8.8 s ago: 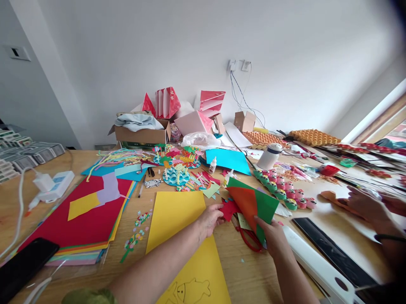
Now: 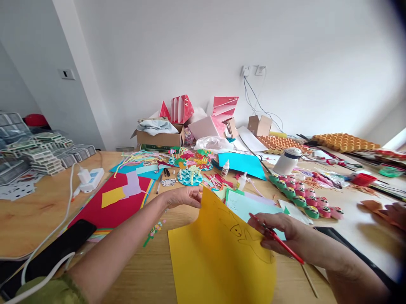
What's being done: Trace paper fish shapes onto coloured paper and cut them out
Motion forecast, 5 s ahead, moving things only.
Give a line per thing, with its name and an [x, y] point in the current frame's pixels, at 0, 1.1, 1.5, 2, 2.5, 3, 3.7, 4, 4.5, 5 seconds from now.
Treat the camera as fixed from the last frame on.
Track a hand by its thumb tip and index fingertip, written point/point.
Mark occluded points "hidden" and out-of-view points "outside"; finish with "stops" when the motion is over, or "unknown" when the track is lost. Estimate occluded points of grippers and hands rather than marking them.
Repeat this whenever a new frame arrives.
yellow paper sheet with fish outlines: [219, 258] [195, 240] [195, 240] [196, 240] [195, 241] [194, 242] [197, 243] [198, 244] stops
red-handled scissors: [271, 235] [298, 282] [285, 268] [278, 264] [275, 264] [273, 260] [274, 266] [277, 267] [276, 263] [278, 269]
left hand: [203, 208]/[212, 197] [188, 199]/[194, 191] [187, 200]/[194, 193] [189, 202]/[196, 193] [190, 203]/[197, 193] [189, 204]/[196, 198] [190, 208]/[197, 203] [192, 208]/[198, 203] stops
right hand: [261, 240]/[257, 234] [288, 271]/[289, 275] [275, 261]/[278, 272] [268, 254]/[269, 263] [268, 258]/[273, 270] [267, 257]/[275, 271] [264, 258]/[268, 268] [263, 256]/[270, 271] [268, 259]/[277, 273] [271, 261]/[279, 274]

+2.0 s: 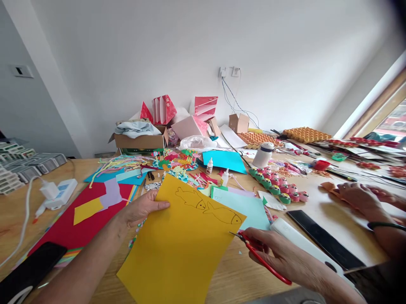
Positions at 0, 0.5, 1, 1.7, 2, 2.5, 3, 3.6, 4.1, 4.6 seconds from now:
left hand: [170, 206]/[179, 196] [172, 206]/[179, 196] [171, 208]/[178, 200] [172, 212]/[180, 206] [173, 212]/[181, 206] [173, 213]/[181, 206] [174, 214]/[183, 205] [176, 211]/[183, 203] stops
right hand: [248, 245]/[250, 253] [248, 250]/[253, 260] [247, 249]/[255, 260] [244, 250]/[248, 259] [243, 249]/[250, 262] [248, 251]/[256, 262] [250, 251]/[258, 263] [245, 250]/[258, 262] [248, 251]/[255, 262] [247, 249]/[252, 261]

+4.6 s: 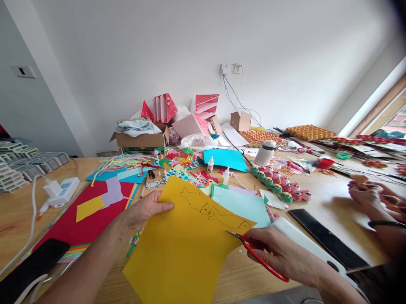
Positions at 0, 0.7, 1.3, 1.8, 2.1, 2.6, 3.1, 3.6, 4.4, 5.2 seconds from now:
yellow paper sheet with fish outlines: [183, 245] [182, 245] [147, 247] [136, 246] [141, 237] [135, 237] [134, 225] [138, 222] [138, 227] [138, 232]
red-handled scissors: [254, 253] [227, 237] [205, 225] [185, 212] [189, 212] [190, 214] [200, 239] [180, 247] [181, 250] [181, 245]
left hand: [175, 207]/[182, 201] [186, 206]/[193, 202] [159, 194]/[168, 178] unknown

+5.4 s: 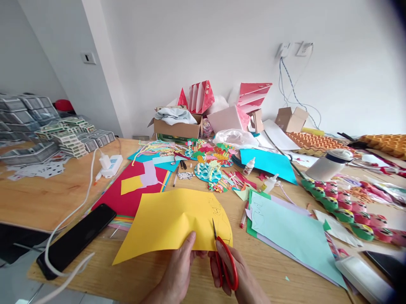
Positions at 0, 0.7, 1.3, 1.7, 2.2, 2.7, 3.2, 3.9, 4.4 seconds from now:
yellow paper sheet with fish outlines: [176, 222] [174, 225] [175, 226] [174, 227] [173, 226] [172, 227] [171, 226] stops
red-handled scissors: [221, 251] [219, 255] [221, 251] [219, 250] [218, 250] [217, 251] [219, 247] [216, 244] [216, 245]
left hand: [197, 231]/[197, 231] [197, 234]/[196, 233] [198, 238]/[200, 242] [197, 237]/[200, 242] [197, 239]/[199, 243] [197, 239]/[198, 238] [196, 236]/[199, 241] [195, 237]/[201, 247] [194, 236]/[199, 246]
right hand: [217, 238]/[210, 257] [214, 239]/[209, 260] [215, 235]/[208, 261] [213, 237]/[206, 260] [212, 237]/[205, 263] [212, 239]/[206, 261] [213, 235]/[206, 262] [210, 231]/[203, 264] [212, 233]/[205, 259]

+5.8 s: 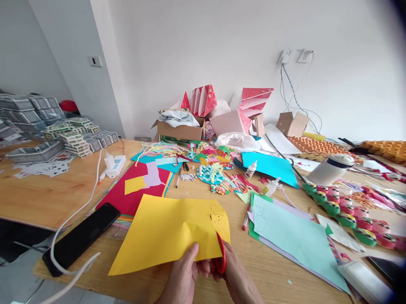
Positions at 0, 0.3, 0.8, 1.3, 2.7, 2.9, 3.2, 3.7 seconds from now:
red-handled scissors: [219, 246] [219, 244] [217, 242] [219, 241] [216, 232] [215, 231] [215, 229] [214, 227]
right hand: [209, 238]/[208, 254] [209, 234]/[205, 258] [209, 234]/[205, 250] [209, 231]/[208, 249] [208, 221]/[200, 235] [206, 223]/[198, 231] [207, 219]/[197, 228] [205, 218]/[196, 225]

